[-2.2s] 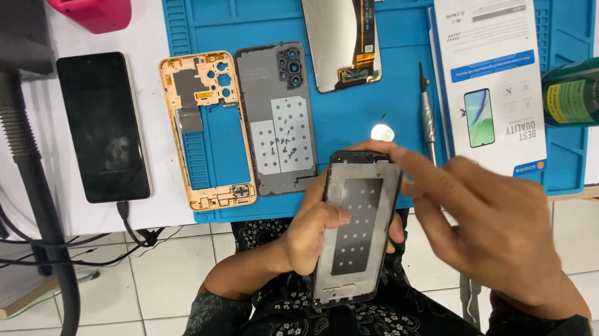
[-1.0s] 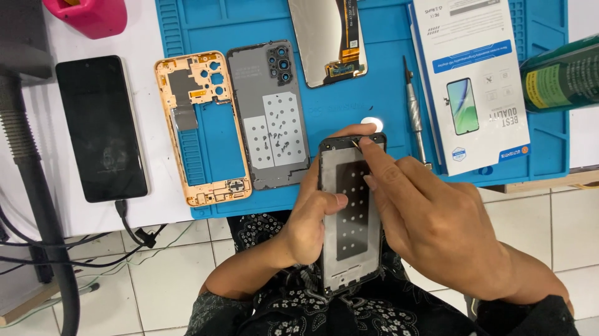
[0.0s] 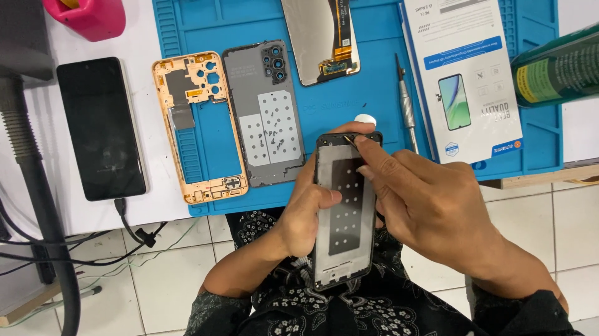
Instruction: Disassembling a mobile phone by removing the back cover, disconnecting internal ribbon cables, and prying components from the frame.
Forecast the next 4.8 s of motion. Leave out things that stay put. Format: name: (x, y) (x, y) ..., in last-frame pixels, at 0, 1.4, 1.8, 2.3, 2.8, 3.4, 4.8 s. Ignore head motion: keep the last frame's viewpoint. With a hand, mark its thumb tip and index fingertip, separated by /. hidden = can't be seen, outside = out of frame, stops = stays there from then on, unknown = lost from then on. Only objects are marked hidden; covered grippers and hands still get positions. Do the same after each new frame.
right hand: (380, 174)/(363, 144) (371, 177)/(363, 147) (376, 180)/(364, 145) (371, 177)/(364, 149) (378, 180)/(369, 147) (383, 180)/(368, 147) (402, 175)/(376, 142)

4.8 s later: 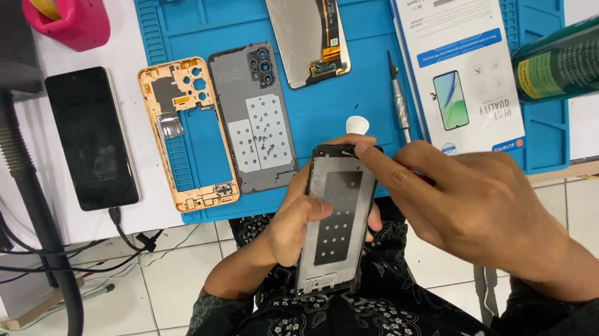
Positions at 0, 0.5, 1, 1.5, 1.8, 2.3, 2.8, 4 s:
thin metal pry tool with red handle: (354, 154) (418, 168) (413, 165) (417, 166) (421, 165) (420, 165) (351, 155) (348, 151)
right hand: (395, 180)/(365, 148) (417, 178)/(362, 147) (422, 171)/(359, 140) (415, 178)/(357, 145) (431, 176)/(360, 145) (418, 189)/(361, 151) (409, 180)/(354, 142) (405, 171)/(351, 140)

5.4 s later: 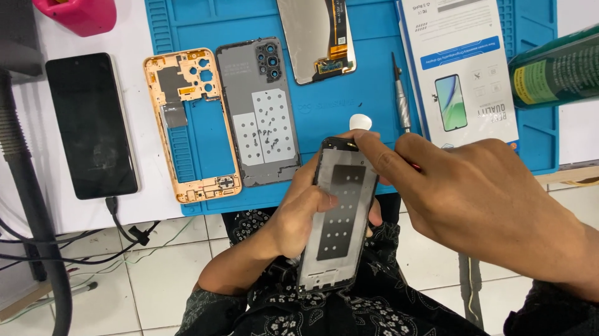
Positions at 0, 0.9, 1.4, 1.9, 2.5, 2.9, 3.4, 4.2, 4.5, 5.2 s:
thin metal pry tool with red handle: (356, 147) (351, 146) (352, 142) (346, 137) (348, 137) (340, 134) (340, 136) (337, 139) stops
left hand: (341, 194)/(367, 135) (341, 193)/(367, 138) (339, 190)/(369, 137) (340, 185)/(364, 134) (335, 186)/(357, 127) (327, 184)/(357, 148) (331, 187)/(357, 136) (333, 191)/(361, 134) (326, 189)/(356, 144) (330, 195)/(357, 138)
right hand: (406, 181)/(359, 139) (399, 170)/(359, 142) (409, 162)/(359, 132) (389, 174)/(355, 124) (379, 170)/(355, 129) (380, 160)/(348, 126) (378, 161)/(350, 128) (374, 159)/(347, 130) (376, 159)/(349, 126) (377, 161)/(346, 125)

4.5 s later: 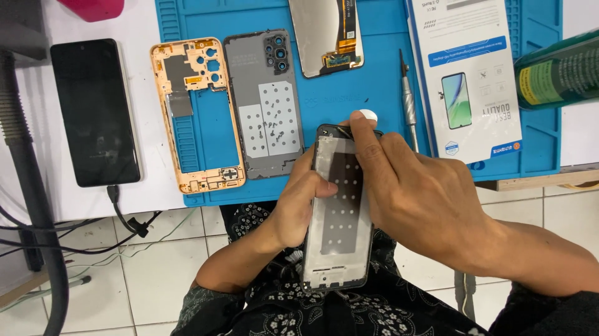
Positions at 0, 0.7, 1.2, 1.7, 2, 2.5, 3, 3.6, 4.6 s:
left hand: (331, 180)/(363, 137) (335, 186)/(364, 131) (336, 186)/(369, 133) (334, 190)/(368, 140) (334, 186)/(368, 136) (334, 188)/(367, 136) (336, 187)/(345, 175) (336, 187)/(345, 175) (333, 188)/(355, 130)
right hand: (382, 152)/(357, 117) (383, 154)/(353, 117) (383, 157)/(355, 119) (383, 156)/(352, 122) (388, 163)/(350, 120) (386, 162)/(348, 120) (364, 157)/(349, 122) (375, 154)/(351, 120) (370, 156)/(348, 118)

